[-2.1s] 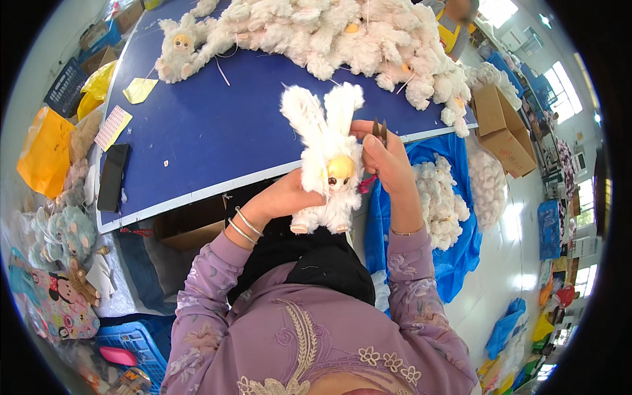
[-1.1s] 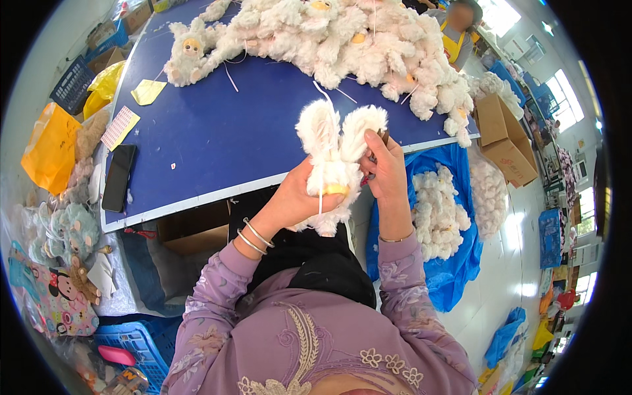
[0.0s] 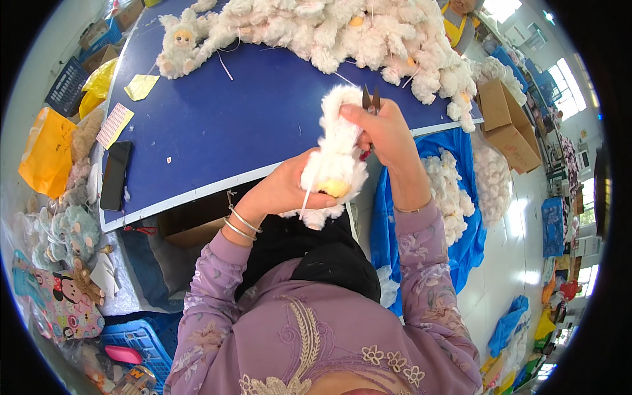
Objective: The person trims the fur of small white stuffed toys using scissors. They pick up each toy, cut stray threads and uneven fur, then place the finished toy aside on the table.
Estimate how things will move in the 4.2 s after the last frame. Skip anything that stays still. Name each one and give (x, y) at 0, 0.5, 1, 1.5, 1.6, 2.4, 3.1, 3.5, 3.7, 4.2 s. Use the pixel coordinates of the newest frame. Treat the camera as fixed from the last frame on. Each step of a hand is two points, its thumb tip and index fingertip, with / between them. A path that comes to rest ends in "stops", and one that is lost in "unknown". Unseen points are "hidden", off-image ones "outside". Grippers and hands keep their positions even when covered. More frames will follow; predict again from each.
white plush bunny doll: (334, 170) (316, 144) (319, 133) (423, 112) (507, 132) hidden hidden hidden hidden hidden
white plush bunny doll: (181, 45) (181, 45) (181, 45) (181, 45) (181, 45) (194, 58) (281, 96) (307, 104) stops
small thread snips: (371, 102) (383, 129) (362, 149) (451, 153) (462, 156) (415, 131) (376, 115) (359, 106) (361, 103) (365, 106)
left hand: (334, 206)/(337, 161) (321, 175)/(323, 152) (310, 153)/(318, 141) (311, 127)/(320, 118) (284, 109)/(293, 103) (205, 30)/(203, 33) (258, 61)/(242, 53) (265, 75)/(243, 61) (269, 75)/(247, 60) (269, 78)/(249, 64)
right hand: (344, 109)/(343, 118) (370, 121)/(359, 132) (337, 153)/(337, 145) (434, 140)/(435, 136) (464, 142)/(459, 131) (384, 122)/(382, 125) (372, 112)/(374, 114) (358, 110)/(364, 112) stops

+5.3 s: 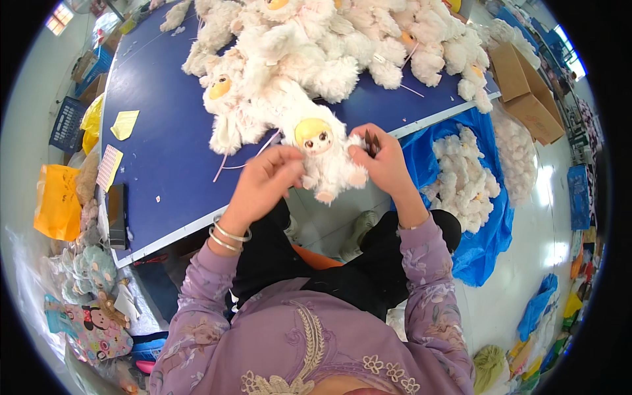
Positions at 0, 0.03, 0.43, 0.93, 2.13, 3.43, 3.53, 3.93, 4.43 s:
white plush bunny doll: (318, 146) (323, 151) (346, 166) (374, 179) (354, 147) (369, 162) (401, 151) (531, 209) hidden
white plush bunny doll: (233, 104) (233, 104) (233, 104) (233, 104) (233, 104) (233, 104) (233, 104) (240, 99) (251, 141)
small thread snips: (371, 144) (376, 152) (388, 185) (422, 156) (407, 168) (408, 170) (445, 167) (441, 154) (381, 175)
left hand: (296, 166)/(301, 159) (304, 172)/(305, 158) (358, 188)/(348, 144) (372, 221)/(376, 173) (355, 134)/(353, 123) (365, 151)/(366, 139) (353, 144)/(353, 126) (253, 135)/(249, 118) (193, 124)/(207, 110)
right hand: (348, 151)/(350, 139) (354, 155)/(355, 144) (373, 187)/(375, 179) (399, 159)/(393, 156) (395, 167)/(385, 169) (394, 168)/(394, 166) (436, 165)/(434, 159) (428, 145)/(419, 139) (351, 186)/(362, 147)

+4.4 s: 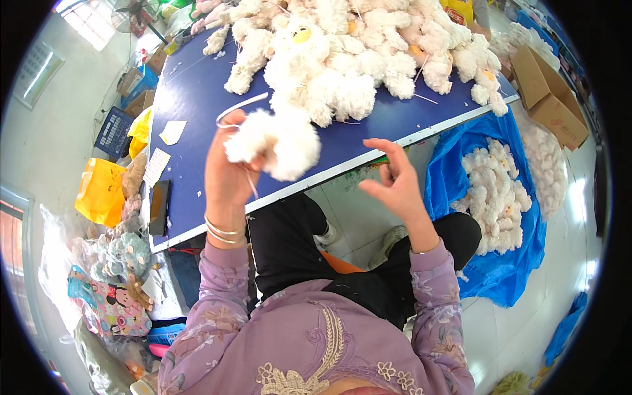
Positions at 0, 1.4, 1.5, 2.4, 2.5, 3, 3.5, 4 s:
white plush bunny doll: (275, 141) (349, 164) (350, 164) (376, 140) (367, 145) (347, 137) (331, 125) (344, 132)
small thread snips: (391, 174) (392, 182) (390, 181) (420, 159) (419, 157) (415, 159) (407, 179) (424, 165)
left hand: (230, 126)/(240, 116) (339, 121)/(334, 106) (339, 121)/(334, 107) (368, 159)/(369, 146) (381, 167)/(383, 149) (373, 166)/(367, 142) (356, 140)/(351, 121) (370, 162)/(367, 140)
right hand: (364, 184)/(374, 150) (369, 186)/(365, 171) (368, 185)/(365, 172) (397, 161)/(397, 157) (397, 158)/(396, 153) (393, 157)/(399, 161) (381, 176)/(388, 166) (399, 161)/(402, 159)

